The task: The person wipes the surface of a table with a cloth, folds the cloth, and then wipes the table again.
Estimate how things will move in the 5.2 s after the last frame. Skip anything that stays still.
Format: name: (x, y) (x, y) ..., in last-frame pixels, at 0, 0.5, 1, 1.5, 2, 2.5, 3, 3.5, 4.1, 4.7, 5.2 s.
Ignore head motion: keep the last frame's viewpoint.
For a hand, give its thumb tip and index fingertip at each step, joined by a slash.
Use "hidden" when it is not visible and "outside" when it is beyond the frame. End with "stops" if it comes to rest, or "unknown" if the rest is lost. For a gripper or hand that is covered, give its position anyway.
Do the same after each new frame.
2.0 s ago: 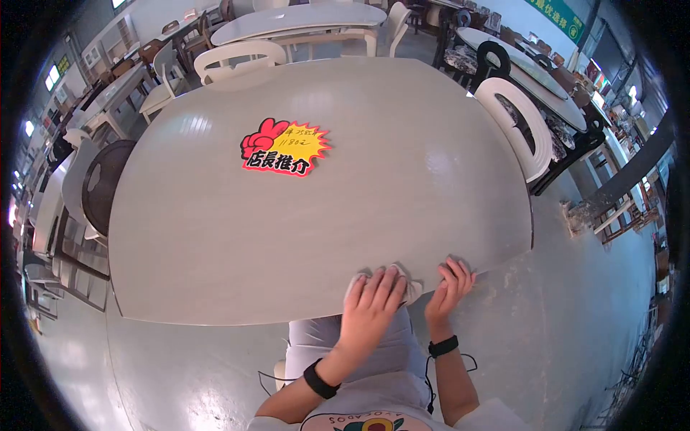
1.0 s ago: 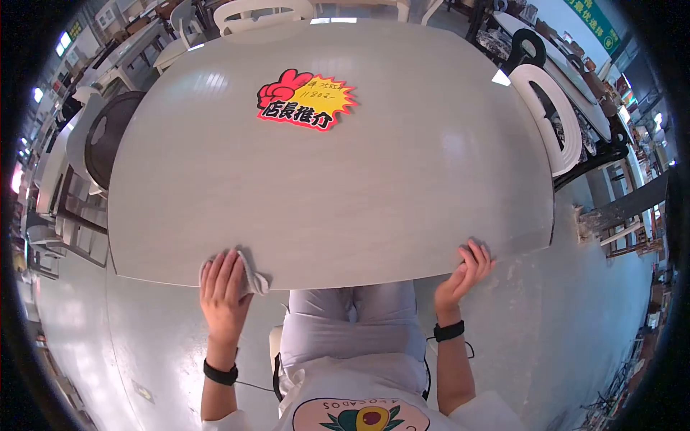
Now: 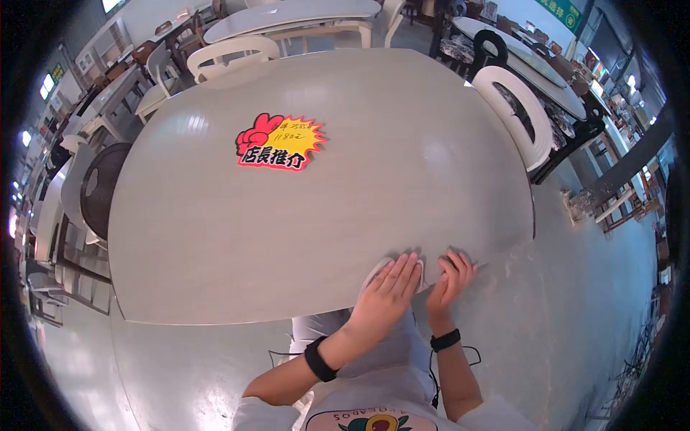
light gray cloth: (392, 279) (227, 310) (395, 279) (389, 281) (505, 236) (365, 308) (355, 308) (359, 318) (363, 334) (358, 278) (347, 267)
left hand: (403, 293)/(416, 263) (231, 320)/(225, 291) (412, 283)/(418, 253) (355, 310)/(351, 265) (254, 323)/(226, 281) (346, 337)/(316, 294) (293, 321)/(295, 309) (346, 326)/(343, 293) (295, 330)/(288, 328) (332, 337)/(337, 309) (323, 314)/(317, 294)
right hand: (446, 273)/(440, 260) (444, 273)/(439, 260) (445, 273)/(442, 263) (367, 307)/(379, 275) (505, 237)/(509, 224) (368, 313)/(358, 285) (425, 279)/(409, 271) (375, 352)/(395, 340) (413, 330)/(431, 317) (403, 297)/(404, 279) (406, 275)/(409, 265)

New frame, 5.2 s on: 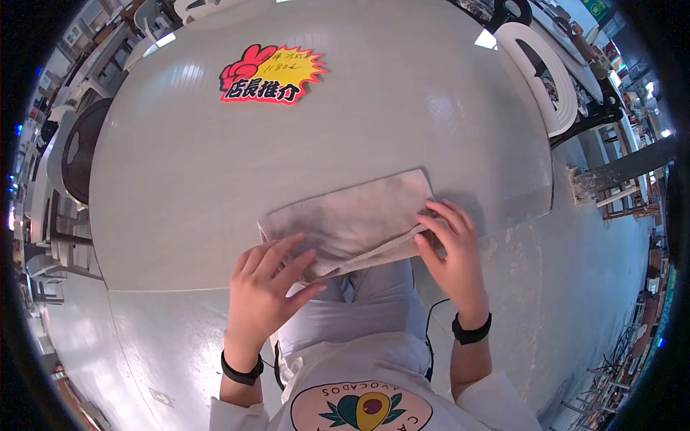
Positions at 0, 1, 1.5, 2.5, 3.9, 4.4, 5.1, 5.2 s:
light gray cloth: (347, 224) (340, 230) (340, 231) (334, 238) (335, 237) (333, 236) (329, 240) (329, 240)
left hand: (315, 282)/(308, 258) (256, 262)/(259, 247) (256, 263)/(261, 248) (245, 257)/(250, 251) (250, 277)/(252, 275) (292, 280)/(290, 269) (272, 281)/(276, 272) (270, 284)/(275, 273)
right hand: (418, 238)/(422, 225) (419, 228)/(428, 219) (414, 233)/(424, 229) (396, 252)/(419, 190) (401, 262)/(401, 239) (405, 248)/(399, 227) (410, 254)/(418, 252) (411, 254)/(417, 254)

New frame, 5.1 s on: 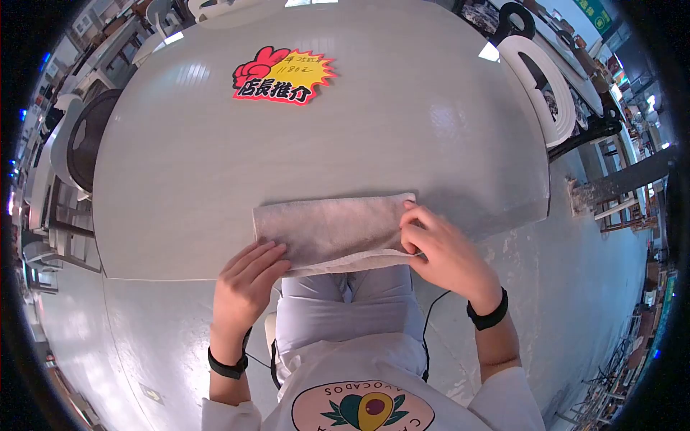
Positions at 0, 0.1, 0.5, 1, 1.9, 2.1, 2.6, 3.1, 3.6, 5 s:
light gray cloth: (335, 233) (335, 233) (333, 235) (334, 234) (331, 236) (331, 235) (343, 245) (351, 245) (369, 248) (487, 202)
left hand: (277, 272)/(281, 263) (275, 275)/(281, 264) (272, 281)/(282, 267) (296, 264)/(288, 260) (339, 271)/(312, 216) (332, 271)/(293, 209) (309, 281)/(290, 223) (288, 294)/(286, 291) (298, 283)/(304, 288) (317, 281)/(321, 280)
right hand: (412, 250)/(419, 247) (412, 250)/(419, 249) (421, 260)/(426, 257) (390, 261)/(410, 255) (342, 276)/(331, 237) (359, 270)/(350, 227) (374, 275)/(377, 228) (417, 268)/(413, 261) (448, 262)/(441, 246) (454, 237)/(473, 200)

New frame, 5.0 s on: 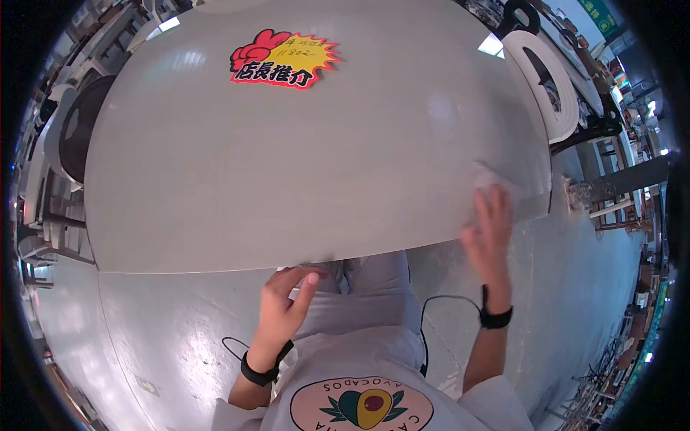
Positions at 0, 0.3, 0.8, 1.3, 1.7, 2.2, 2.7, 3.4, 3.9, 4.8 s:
light gray cloth: (492, 196) (539, 190) (315, 238) (466, 206) (491, 205) (341, 243) (481, 204) (283, 249) (283, 235) (278, 226)
left hand: (317, 275)/(321, 273) (318, 279)/(320, 274) (287, 279)/(287, 275) (210, 258)/(254, 226) (197, 264)/(250, 226) (196, 266)/(236, 235) (198, 267)/(227, 258) (248, 295)/(281, 250) (296, 245)/(292, 216) (299, 230)/(275, 192)
right hand: (457, 231)/(478, 194) (522, 188)/(533, 174) (290, 306)/(285, 253) (432, 245)/(449, 201) (457, 240)/(479, 196) (336, 289)/(312, 252) (456, 242)/(470, 198) (291, 299)/(269, 283) (464, 213)/(461, 203) (465, 212)/(457, 203)

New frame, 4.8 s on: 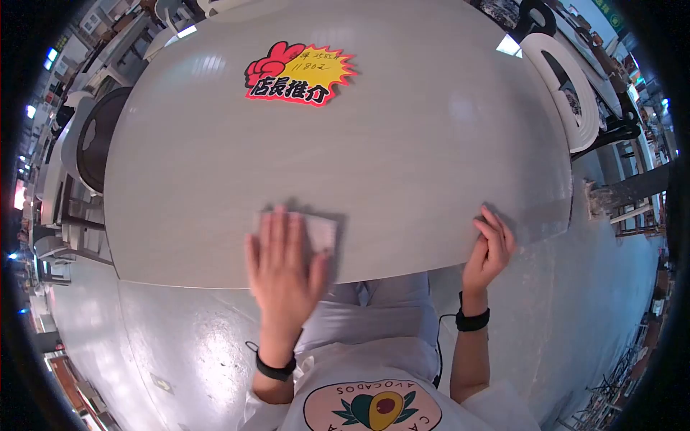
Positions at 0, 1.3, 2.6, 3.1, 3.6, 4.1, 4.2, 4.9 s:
light gray cloth: (295, 249) (125, 247) (435, 232) (147, 234) (202, 244) (375, 237) (364, 245) (184, 258)
left hand: (317, 252)/(293, 215) (125, 244)/(113, 235) (460, 249)/(451, 204) (151, 224)/(138, 208) (210, 235)/(186, 213) (407, 249)/(392, 205) (395, 256)/(382, 210) (183, 251)/(164, 233)

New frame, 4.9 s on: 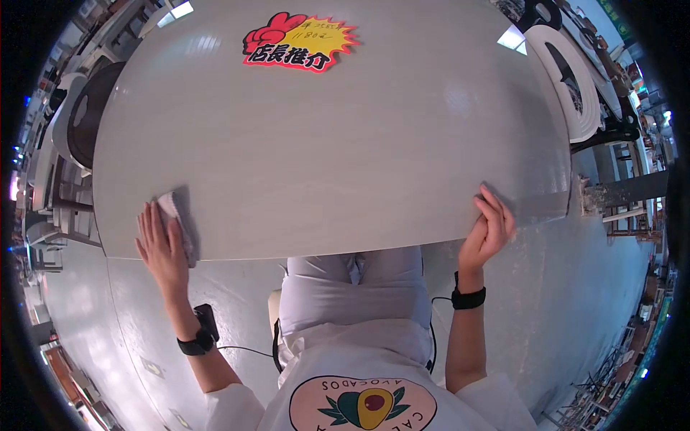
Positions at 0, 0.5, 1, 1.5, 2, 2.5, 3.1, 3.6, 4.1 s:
light gray cloth: (171, 230) (386, 221) (320, 226) (217, 221) (218, 220) (218, 220) (218, 220) (219, 220) hidden
left hand: (170, 221)/(152, 204) (422, 236)/(408, 191) (344, 229)/(325, 184) (222, 212)/(203, 186) stops

